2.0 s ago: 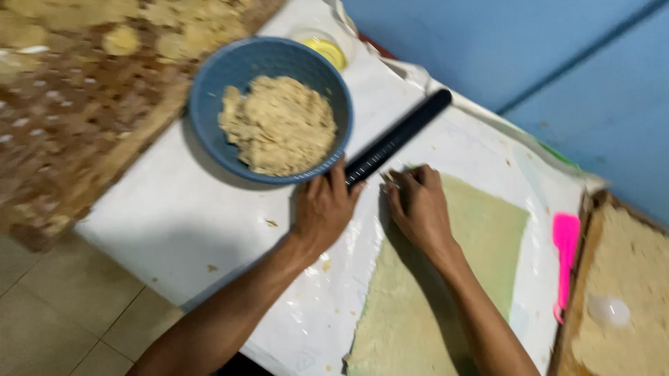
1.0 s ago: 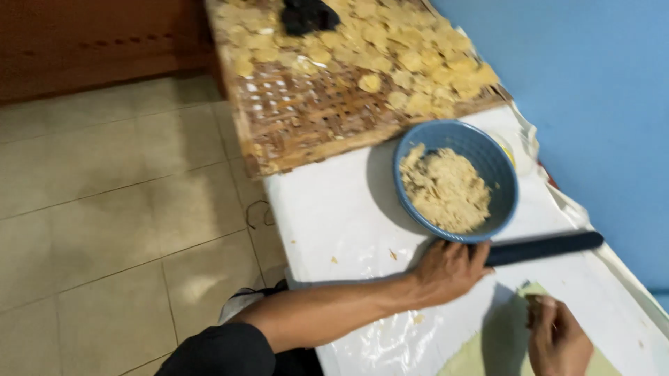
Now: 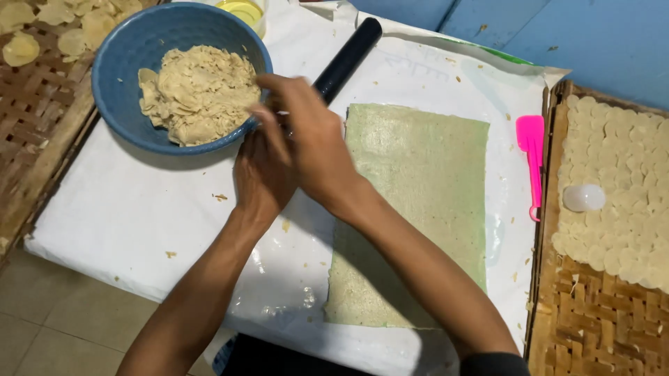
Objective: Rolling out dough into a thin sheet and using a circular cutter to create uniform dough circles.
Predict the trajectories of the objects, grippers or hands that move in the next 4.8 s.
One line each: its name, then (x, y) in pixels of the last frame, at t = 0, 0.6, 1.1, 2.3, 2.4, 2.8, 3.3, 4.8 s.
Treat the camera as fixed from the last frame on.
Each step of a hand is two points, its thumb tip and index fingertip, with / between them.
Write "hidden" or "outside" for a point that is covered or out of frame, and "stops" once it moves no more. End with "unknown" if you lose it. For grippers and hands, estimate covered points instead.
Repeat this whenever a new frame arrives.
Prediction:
small translucent white round cutter: (583, 197) (583, 197) (583, 197) (381, 135) (377, 130) (368, 128) (362, 130) (430, 130)
left hand: (301, 139)/(279, 122) (308, 158)/(291, 128) (310, 155)/(305, 119) (331, 120)/(347, 113) (329, 120)/(345, 112) (339, 122)/(342, 107) (336, 127)/(343, 111) (330, 122)/(346, 117)
right hand: (257, 101)/(258, 77) (375, 363)/(366, 276) (416, 317)/(441, 242) (360, 138)/(376, 114) (354, 133)/(370, 108) (348, 129)/(371, 119) (346, 127)/(364, 121) (417, 125)/(432, 114)

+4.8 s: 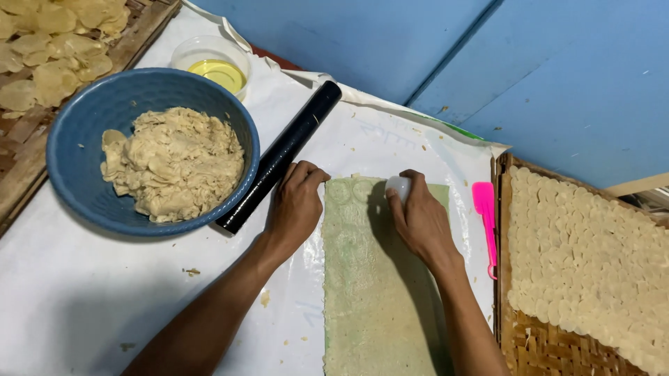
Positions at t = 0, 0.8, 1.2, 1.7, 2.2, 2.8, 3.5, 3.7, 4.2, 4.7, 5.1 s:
small translucent white round cutter: (397, 188) (380, 186) (389, 188) (412, 194) (406, 188) (448, 189) (425, 186) (424, 187) (458, 199) (442, 190) (450, 193)
right hand: (394, 190)/(405, 179) (375, 191)/(390, 185) (384, 194)/(390, 185) (409, 202)/(418, 186) (399, 194)/(411, 191) (440, 193)/(452, 183) (419, 191)/(431, 189) (418, 195)/(430, 190) (450, 205)/(461, 190) (437, 195)/(450, 194) (443, 198)/(451, 191)

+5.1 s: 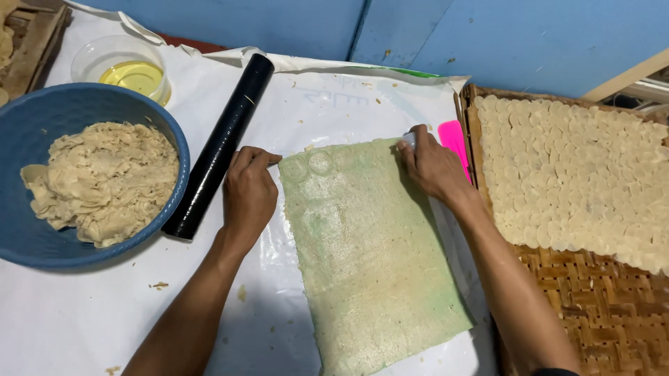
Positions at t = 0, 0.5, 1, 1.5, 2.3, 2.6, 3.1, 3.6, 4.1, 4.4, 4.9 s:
small translucent white round cutter: (409, 141) (318, 199) (289, 191) (309, 185) (311, 187) (316, 190) (346, 186) (340, 185) (376, 189) (373, 186) (365, 181)
right hand: (403, 148)/(412, 139) (314, 211)/(321, 185) (282, 200)/(302, 178) (302, 191)/(316, 172) (301, 195)/(321, 180) (304, 197)/(323, 181) (339, 194)/(351, 173) (333, 193)/(350, 176) (369, 194)/(382, 177) (369, 193)/(380, 172) (361, 187)/(373, 175)

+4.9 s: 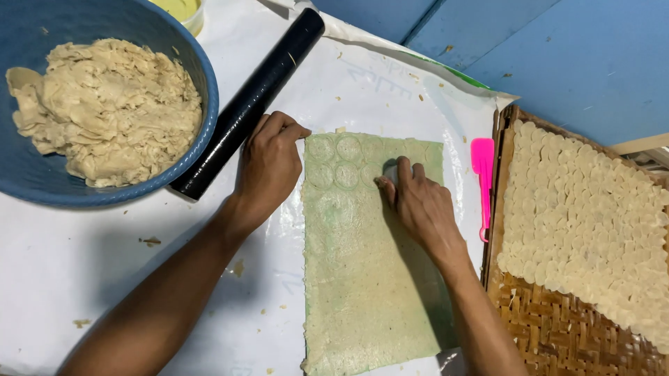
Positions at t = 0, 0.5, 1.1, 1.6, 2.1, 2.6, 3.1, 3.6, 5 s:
small translucent white round cutter: (391, 174) (437, 170) (416, 171) (446, 174) (438, 179) (439, 172) (380, 196) (318, 190) (344, 196)
right hand: (386, 180)/(399, 170) (430, 170)/(441, 161) (408, 170)/(424, 169) (440, 174)/(447, 168) (432, 182)/(448, 170) (431, 174)/(447, 175) (371, 201)/(389, 186) (308, 201)/(330, 178) (335, 205)/(354, 186)

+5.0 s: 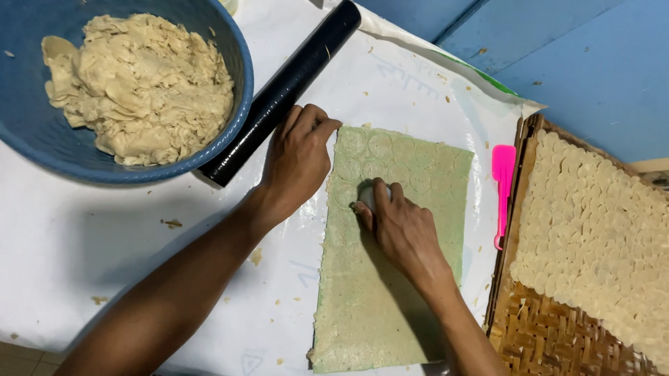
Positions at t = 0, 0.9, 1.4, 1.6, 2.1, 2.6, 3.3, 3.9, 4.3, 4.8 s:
small translucent white round cutter: (368, 196) (397, 198) (395, 202) (435, 209) (421, 202) (442, 209) (442, 205) (478, 228) (465, 213) (470, 218)
right hand: (359, 205)/(378, 187) (389, 204)/(407, 194) (388, 209)/(402, 193) (430, 213)/(441, 202) (411, 201)/(428, 197) (435, 211)/(447, 202) (436, 203)/(448, 202) (470, 230)/(483, 222) (456, 215)/(472, 212) (465, 217)/(476, 216)

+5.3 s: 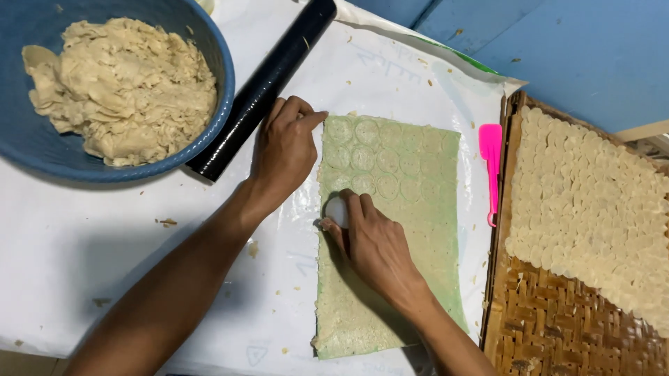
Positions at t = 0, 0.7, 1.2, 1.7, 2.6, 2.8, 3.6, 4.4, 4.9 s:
small translucent white round cutter: (337, 211) (343, 206) (356, 206) (363, 211) (384, 212) (393, 213) (409, 215) (431, 219) (433, 217)
right hand: (326, 222)/(343, 196) (333, 212)/(349, 195) (344, 210)/(370, 201) (354, 211)/(366, 203) (373, 217)/(393, 206) (384, 216)/(397, 206) (398, 217)/(415, 208) (424, 219)/(439, 210) (423, 217)/(438, 212)

